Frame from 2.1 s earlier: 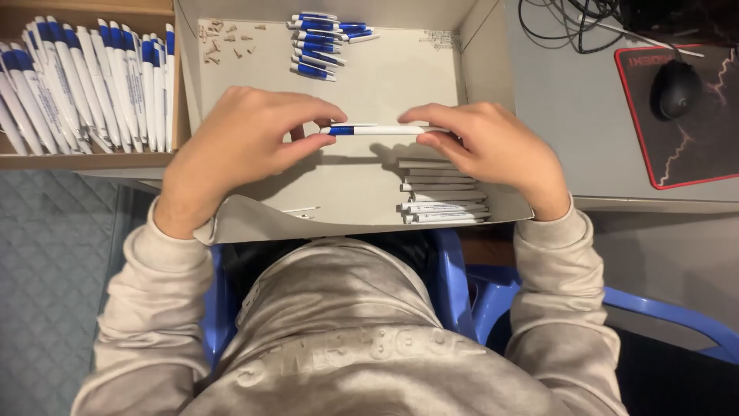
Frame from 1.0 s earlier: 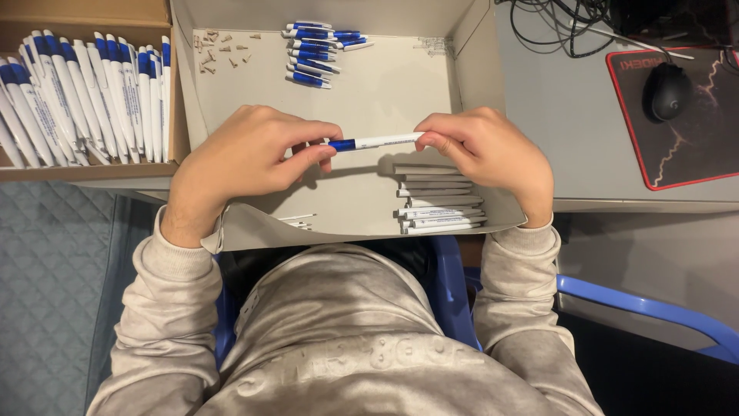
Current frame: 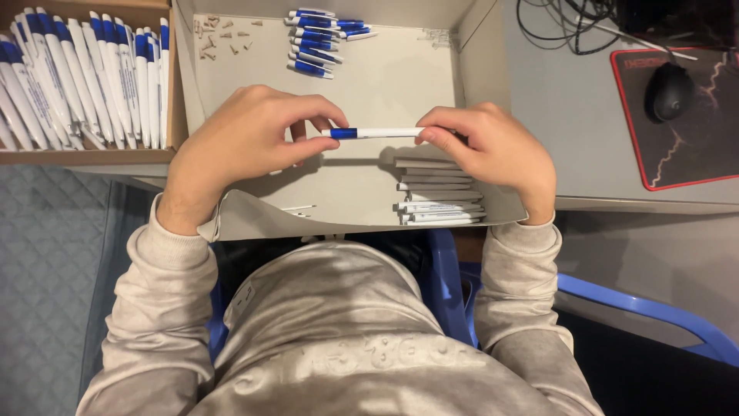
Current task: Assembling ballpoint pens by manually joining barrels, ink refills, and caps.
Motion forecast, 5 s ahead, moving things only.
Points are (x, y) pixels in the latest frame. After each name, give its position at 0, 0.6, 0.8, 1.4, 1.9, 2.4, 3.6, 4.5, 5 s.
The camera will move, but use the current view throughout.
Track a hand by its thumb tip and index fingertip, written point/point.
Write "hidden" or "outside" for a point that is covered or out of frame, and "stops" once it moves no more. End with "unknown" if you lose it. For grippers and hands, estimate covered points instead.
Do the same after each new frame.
white pen barrel: (397, 133) (398, 131) (399, 131) (398, 133) (399, 131) (400, 128) (396, 136) (390, 119) (390, 116)
blue pen cap with white clip: (343, 133) (345, 133) (347, 136) (346, 137) (351, 131) (346, 128) (342, 133) (331, 117) (330, 115)
left hand: (332, 143)/(340, 132) (333, 136)/(320, 146) (332, 137)/(318, 159) (335, 141)/(327, 146) (340, 133)/(297, 142) (308, 122)/(295, 117) (327, 136)/(311, 153) (315, 117)/(305, 142) (313, 116)/(304, 145)
right hand: (423, 133)/(417, 146) (430, 128)/(426, 146) (431, 127)/(426, 144) (431, 129)/(428, 147) (428, 127)/(430, 146) (434, 124)/(431, 147) (423, 138)/(421, 144) (441, 111)/(435, 137) (437, 121)/(424, 129)

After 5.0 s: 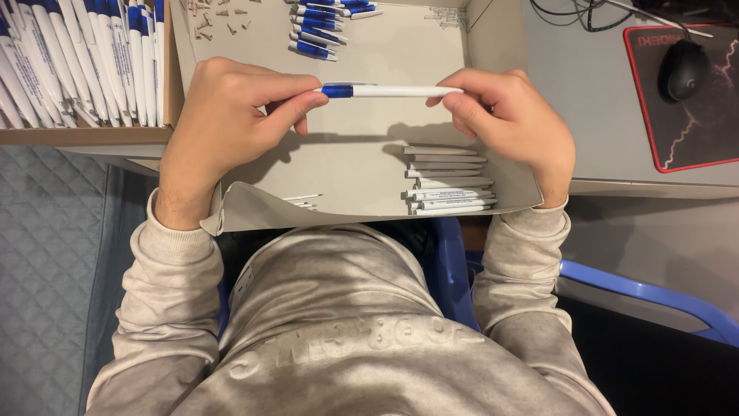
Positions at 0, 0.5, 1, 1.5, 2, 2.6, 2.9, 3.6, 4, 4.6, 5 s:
right hand: (449, 97)/(435, 107) (445, 100)/(445, 111) (442, 101)/(447, 110) (446, 99)/(443, 117) (447, 95)/(444, 118) (446, 97)/(447, 111) (448, 101)/(443, 101) (448, 92)/(437, 112) (440, 105)/(446, 107) stops

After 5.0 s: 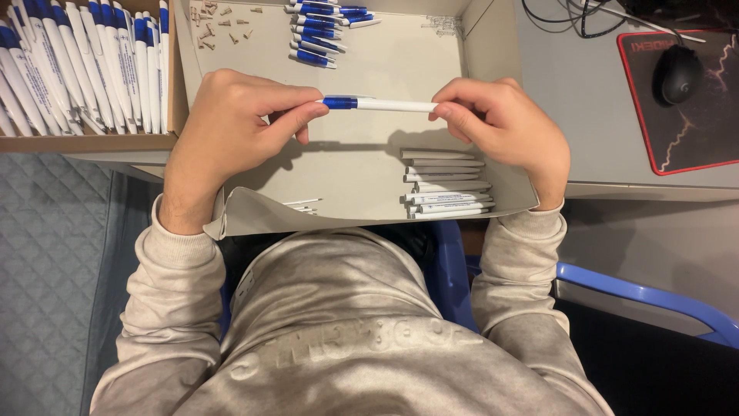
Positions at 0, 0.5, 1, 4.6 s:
blue pen cap with white clip: (339, 103) (341, 103) (340, 103) (324, 3)
left hand: (320, 102)/(310, 128) (320, 102)/(305, 133) (319, 103)/(306, 132) (307, 5)/(278, 6)
right hand: (439, 109)/(438, 122) (442, 105)/(435, 127) (441, 108)/(426, 111) (444, 112)/(442, 118)

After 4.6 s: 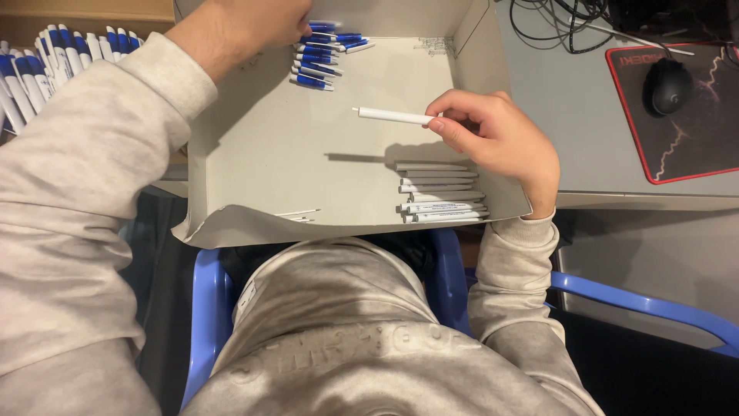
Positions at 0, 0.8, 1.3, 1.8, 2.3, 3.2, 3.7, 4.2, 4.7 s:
white pen barrel: (402, 117) (415, 138) (419, 138) (420, 138) (421, 137) (421, 138) (420, 137) (416, 144) (417, 148)
thin white ink refill: (356, 110) (368, 130) (376, 142) (355, 150) (317, 157) (292, 211) stops
left hand: (306, 28)/(279, 30) (361, 135)/(361, 133) (339, 140)/(347, 139) (307, 148)/(299, 155) (283, 153)/(275, 155) (237, 183)/(242, 182) (261, 200)/(258, 203) (349, 164)/(354, 150) (364, 156)/(363, 150)
right hand: (432, 123)/(431, 129) (428, 137)/(418, 133) (428, 135)/(413, 142) (430, 130)/(414, 138) (433, 128)/(416, 139) (432, 129)/(415, 138) (429, 131)/(412, 138) (427, 138)/(412, 144) (424, 146)/(414, 150)

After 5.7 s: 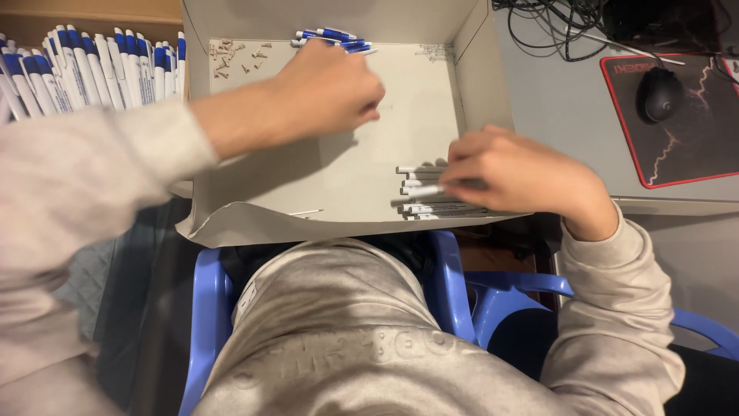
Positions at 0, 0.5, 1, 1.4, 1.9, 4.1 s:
left hand: (370, 108)/(348, 105) (411, 44)/(415, 52) (433, 40)/(432, 51) (423, 178)/(415, 183) (341, 306)/(336, 304) (232, 81)/(224, 56)
right hand: (449, 194)/(445, 187) (448, 220)/(461, 211) (450, 221)/(447, 211) (457, 208)/(454, 200) (377, 158)/(397, 158) (409, 159)/(405, 148)

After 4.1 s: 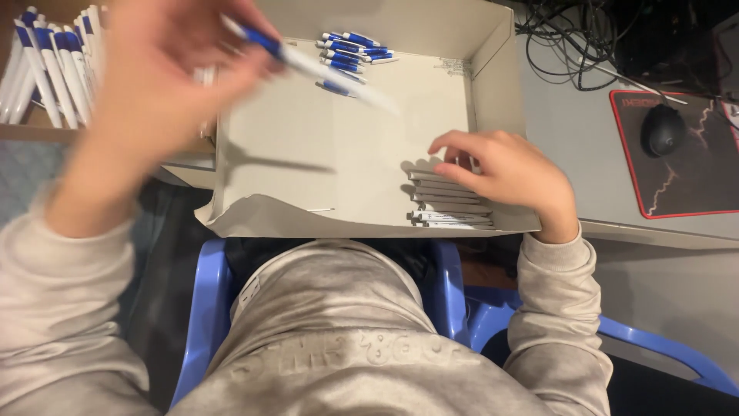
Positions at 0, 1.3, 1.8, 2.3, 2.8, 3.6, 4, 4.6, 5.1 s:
white and blue ballpoint pen: (312, 67) (394, 148) (398, 146) (399, 140) (400, 148) (395, 147) (395, 157) (398, 167) (402, 152)
left hand: (292, 74)/(290, 49) (348, 154)/(358, 147) (348, 148)/(358, 137) (349, 148)/(365, 127) (348, 155)/(358, 140) (345, 141)/(358, 139) (334, 150)/(340, 149) (337, 154)/(345, 153) (340, 168)/(346, 161)
right hand: (439, 167)/(434, 156) (439, 146)/(430, 170) (441, 144)/(429, 166) (442, 145)/(430, 166) (443, 148)/(437, 174) (443, 151)/(439, 174) (453, 161)/(448, 174) (447, 159)/(449, 179) (461, 139)/(450, 161)

